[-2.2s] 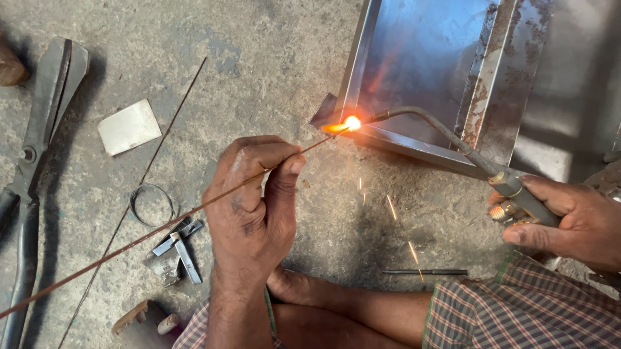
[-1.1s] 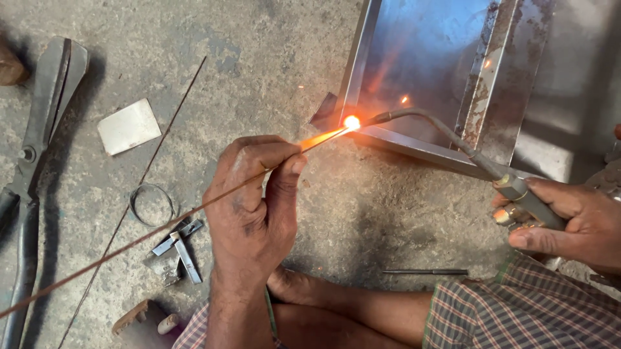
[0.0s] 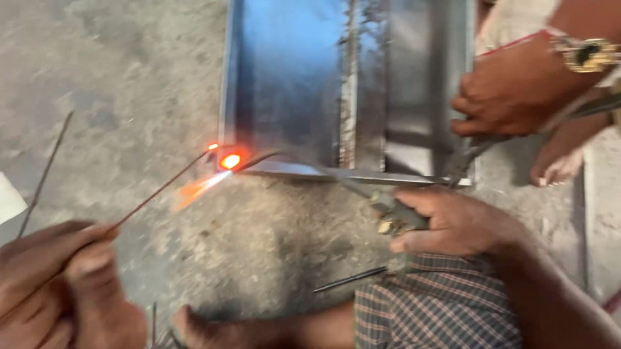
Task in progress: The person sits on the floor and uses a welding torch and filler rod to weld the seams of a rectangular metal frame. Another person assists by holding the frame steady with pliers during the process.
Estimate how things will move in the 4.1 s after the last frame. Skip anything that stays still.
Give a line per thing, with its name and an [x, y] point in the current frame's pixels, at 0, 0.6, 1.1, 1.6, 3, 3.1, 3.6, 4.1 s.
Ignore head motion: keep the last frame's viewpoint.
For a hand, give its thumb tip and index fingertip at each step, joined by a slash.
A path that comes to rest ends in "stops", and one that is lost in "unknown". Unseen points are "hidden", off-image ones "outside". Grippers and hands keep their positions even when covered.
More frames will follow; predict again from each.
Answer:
gas welding torch: [380, 200] [388, 188] [388, 182] stops
thin copper-colored filler rod: [92, 244] [48, 291] [23, 315] [32, 305] [18, 319] [11, 322] [8, 328] [13, 323]
left hand: [103, 244]/[97, 229] [115, 227]/[117, 231] [156, 218]/[150, 217] [161, 213]/[156, 212] [161, 218]/[146, 209] [141, 229]/[125, 215] [104, 256]/[102, 250] [105, 254]/[103, 248]
right hand: [403, 249]/[388, 221] [398, 238]/[394, 216] [401, 229]/[395, 205] [399, 229]/[396, 202] [403, 230]/[398, 205] stops

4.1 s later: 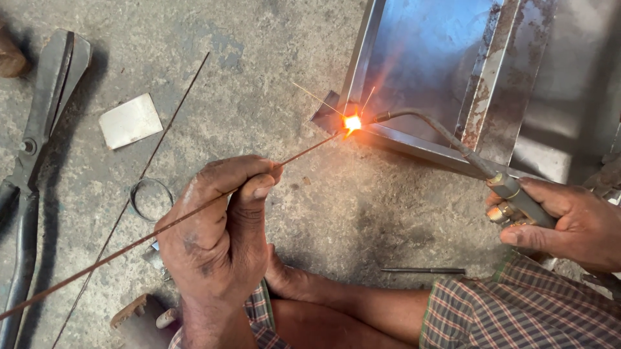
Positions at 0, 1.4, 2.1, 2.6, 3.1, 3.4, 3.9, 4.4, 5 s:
left hand: [266, 173]/[263, 168] [277, 173]/[272, 170] [278, 173]/[276, 168] [278, 170]/[274, 168] [280, 171]/[276, 165] [270, 169]/[267, 166] [267, 168]/[264, 171] [265, 169]/[262, 173] [257, 166]/[253, 170]

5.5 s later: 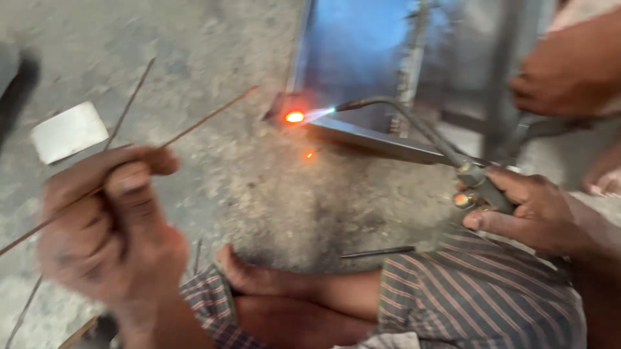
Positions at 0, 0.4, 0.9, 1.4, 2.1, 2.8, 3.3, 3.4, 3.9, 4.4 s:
gas welding torch: [468, 170] [607, 285] outside outside [574, 300] [581, 288] [574, 287] stops
thin copper-colored filler rod: [112, 182] outside hidden outside [567, 152] [482, 107] stops
left hand: [129, 169]/[145, 181] [175, 344]/[171, 312] unknown
right hand: [469, 223]/[469, 194] [584, 338]/[577, 305] outside outside [563, 340]/[567, 322] [564, 327]/[577, 317] [561, 329]/[577, 325] [561, 328]/[578, 326] [561, 326]/[571, 320] [562, 324]/[570, 316]

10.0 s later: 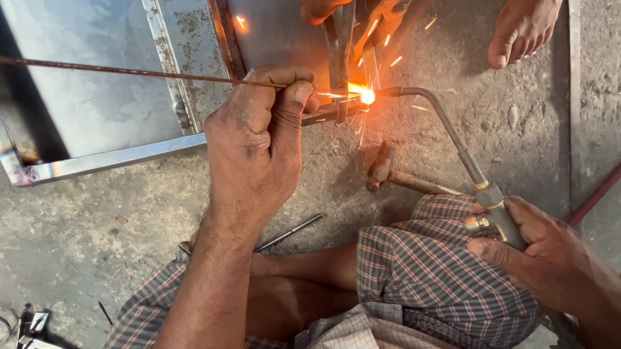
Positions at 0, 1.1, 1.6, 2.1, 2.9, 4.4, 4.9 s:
gas welding torch: [484, 188] [526, 218] [472, 244] [473, 234] [481, 231] [387, 294] [430, 261]
thin copper-colored filler rod: [194, 78] [192, 111] [246, 305] outside outside [315, 225] hidden
left hand: [307, 91]/[308, 82] [291, 93]/[299, 103] [270, 270]/[266, 249] outside/[332, 339] outside/[358, 336] [314, 260]/[321, 249] [117, 160]/[125, 150]
right hand: [471, 244]/[486, 225] [509, 272]/[514, 241] [468, 293]/[469, 268] [478, 294]/[467, 261] [488, 291]/[469, 259] [357, 285]/[339, 247] [242, 285]/[231, 243]

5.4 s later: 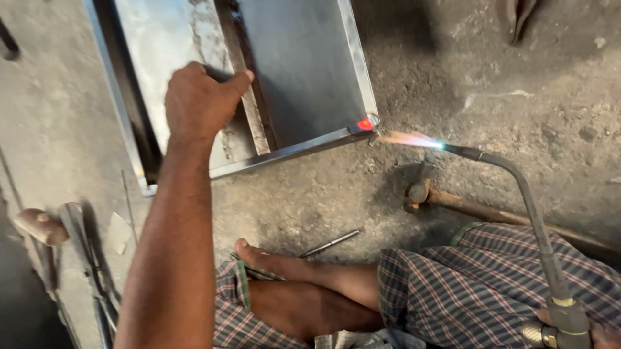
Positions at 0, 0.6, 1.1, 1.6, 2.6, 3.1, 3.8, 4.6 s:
gas welding torch: [562, 299] [527, 178] [513, 187] [549, 295] [447, 160] [433, 164] [429, 165] [428, 166]
thin copper-colored filler rod: hidden [162, 88] [162, 172] [163, 321] [277, 323] [287, 308] [292, 304] [292, 303]
rectangular sheet metal frame: [228, 68] [184, 102] [189, 117] stops
left hand: [248, 79]/[218, 91] [191, 101]/[173, 108] [75, 154]/[102, 150] [138, 337]/[152, 329] [285, 314]/[284, 293] [296, 297]/[293, 277] stops
right hand: [292, 286]/[296, 251] [264, 283]/[267, 248] [249, 283]/[250, 249] [401, 249]/[398, 216] [469, 222]/[476, 191] [460, 218]/[459, 194] [456, 217]/[463, 200] [454, 216]/[460, 201]

